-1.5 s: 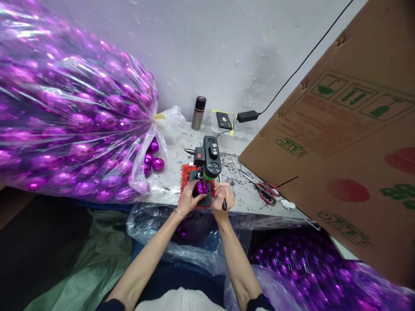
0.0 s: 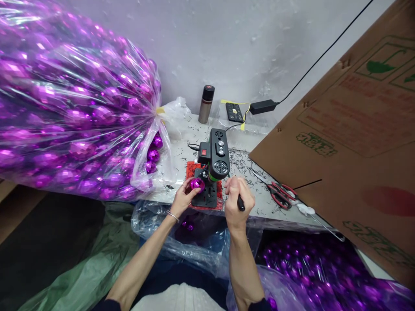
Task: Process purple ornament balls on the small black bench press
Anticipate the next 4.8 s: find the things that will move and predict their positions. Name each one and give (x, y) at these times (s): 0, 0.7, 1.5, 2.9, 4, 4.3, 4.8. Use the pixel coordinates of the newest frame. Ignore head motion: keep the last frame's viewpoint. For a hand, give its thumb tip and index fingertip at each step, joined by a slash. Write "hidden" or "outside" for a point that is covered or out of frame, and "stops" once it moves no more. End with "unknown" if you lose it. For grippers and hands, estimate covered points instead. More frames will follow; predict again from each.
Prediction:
black-handled press lever: (241, 203) (238, 207) (237, 209) (223, 211) (232, 210) (234, 210) (238, 207)
purple ornament ball: (197, 185) (204, 187) (207, 187) (206, 188) hidden hidden hidden
purple ornament ball: (154, 155) (154, 155) (154, 155) (154, 155) (166, 159) (172, 166) (198, 180)
left hand: (199, 187)/(195, 178) (208, 193)/(202, 179) (211, 195)/(206, 179) (209, 194)/(206, 180) (172, 162)/(166, 154) (169, 162)/(173, 163) (200, 187)/(192, 175)
right hand: (234, 181)/(226, 195) (232, 186)/(223, 199) (231, 188)/(223, 199) (222, 200)/(215, 203) (227, 191)/(219, 200) (230, 190)/(221, 199) (231, 186)/(223, 196)

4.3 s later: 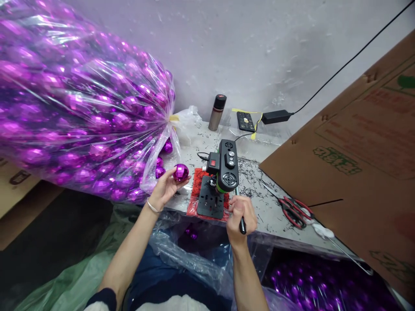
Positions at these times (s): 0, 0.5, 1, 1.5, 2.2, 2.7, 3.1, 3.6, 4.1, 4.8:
black-handled press lever: (243, 225) (247, 222) (245, 225) (241, 227) (234, 228) (250, 222) (242, 226) (241, 226) (241, 226) (250, 220)
purple ornament ball: (181, 174) (206, 190) (212, 197) (215, 197) (215, 197) (212, 200) (197, 230) hidden hidden hidden
purple ornament ball: (160, 173) (160, 173) (160, 173) (160, 173) (160, 173) (160, 173) (167, 173) (176, 173) (179, 176) (208, 193)
left hand: (177, 168)/(181, 170) (207, 195)/(199, 182) (214, 205)/(210, 189) (216, 205)/(211, 190) (216, 205)/(212, 190) (217, 211)/(214, 195) (163, 173)/(166, 168) (173, 183)/(182, 173) (186, 178)/(179, 170) (211, 201)/(207, 186)
right hand: (239, 203)/(228, 212) (241, 199)/(231, 209) (239, 201)/(230, 210) (236, 205)/(227, 213) (234, 212)/(223, 215) (242, 199)/(232, 212) (237, 204)/(229, 215) (238, 204)/(228, 215) (237, 205)/(227, 214) (244, 196)/(233, 209)

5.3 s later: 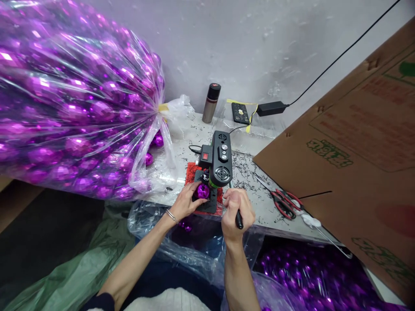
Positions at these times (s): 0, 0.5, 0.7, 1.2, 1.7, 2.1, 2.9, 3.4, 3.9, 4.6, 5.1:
black-handled press lever: (239, 219) (238, 220) (238, 221) (229, 223) (227, 224) (227, 222) (237, 218) (234, 219) (238, 216) stops
purple ornament ball: (203, 192) (205, 193) (206, 191) (206, 193) (206, 192) (206, 192) (203, 210) (191, 245) hidden hidden hidden
purple ornament ball: (148, 159) (148, 159) (148, 159) (148, 159) (148, 159) (148, 159) (148, 159) (167, 169) (190, 182) (201, 190) (205, 189)
left hand: (205, 200)/(202, 183) (208, 202)/(206, 185) (210, 200)/(207, 183) (210, 201)/(207, 184) (210, 200)/(208, 184) (211, 200)/(208, 182) (204, 212)/(201, 190) (156, 157)/(153, 152) (191, 179)/(190, 173) (204, 197)/(200, 181) (207, 197)/(204, 182)
right hand: (233, 195)/(223, 207) (233, 196)/(222, 207) (232, 196)/(222, 206) (227, 204)/(217, 210) (226, 207)/(216, 210) (225, 206)/(216, 209) (235, 193)/(225, 208) (230, 198)/(220, 209) (234, 193)/(224, 206) stops

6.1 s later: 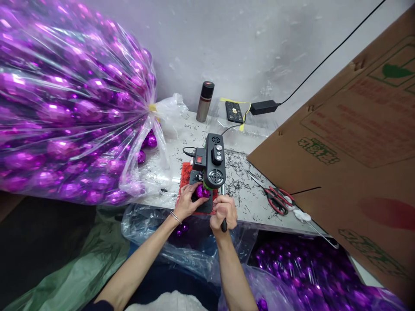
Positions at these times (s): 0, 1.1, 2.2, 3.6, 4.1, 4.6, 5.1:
purple ornament ball: (151, 140) (151, 140) (149, 138) (203, 192) stops
left hand: (206, 197)/(202, 184) (206, 196)/(203, 183) (157, 145)/(152, 137) (206, 201)/(201, 184) stops

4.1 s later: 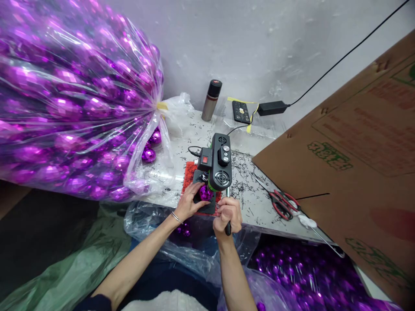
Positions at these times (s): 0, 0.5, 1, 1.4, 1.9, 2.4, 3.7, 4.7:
black-handled press lever: (228, 227) (227, 226) (220, 224) (240, 225) (231, 226) (240, 223) (230, 227) (227, 227)
purple ornament ball: (206, 193) (204, 193) (203, 195) (199, 214) hidden hidden hidden hidden
purple ornament ball: (148, 155) (148, 155) (148, 155) (148, 155) (152, 152) (186, 183) (206, 193) (206, 193)
left hand: (209, 203)/(205, 183) (209, 202)/(205, 183) (210, 201)/(206, 183) (205, 223)/(202, 195) (160, 153)/(150, 150) (185, 181)/(184, 175) (208, 201)/(204, 185) (209, 201)/(204, 185)
right hand: (226, 210)/(216, 212) (225, 210)/(216, 213) (222, 209)/(215, 214) (236, 200)/(224, 211) (229, 204)/(219, 214) (236, 198)/(224, 212) (228, 207)/(218, 213) (226, 210)/(215, 213)

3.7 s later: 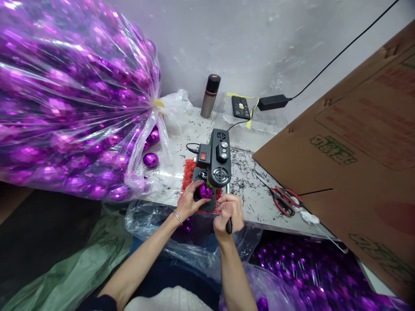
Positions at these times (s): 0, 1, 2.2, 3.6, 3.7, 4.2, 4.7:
purple ornament ball: (206, 191) (205, 191) (183, 237) hidden hidden hidden hidden
purple ornament ball: (150, 160) (150, 160) hidden (194, 191) (197, 191) (204, 194) (207, 190)
left hand: (208, 198)/(203, 183) (209, 198)/(204, 183) (151, 168)/(148, 161) (198, 189)/(194, 178) (202, 192)/(195, 179) (208, 198)/(202, 183) (210, 197)/(205, 181)

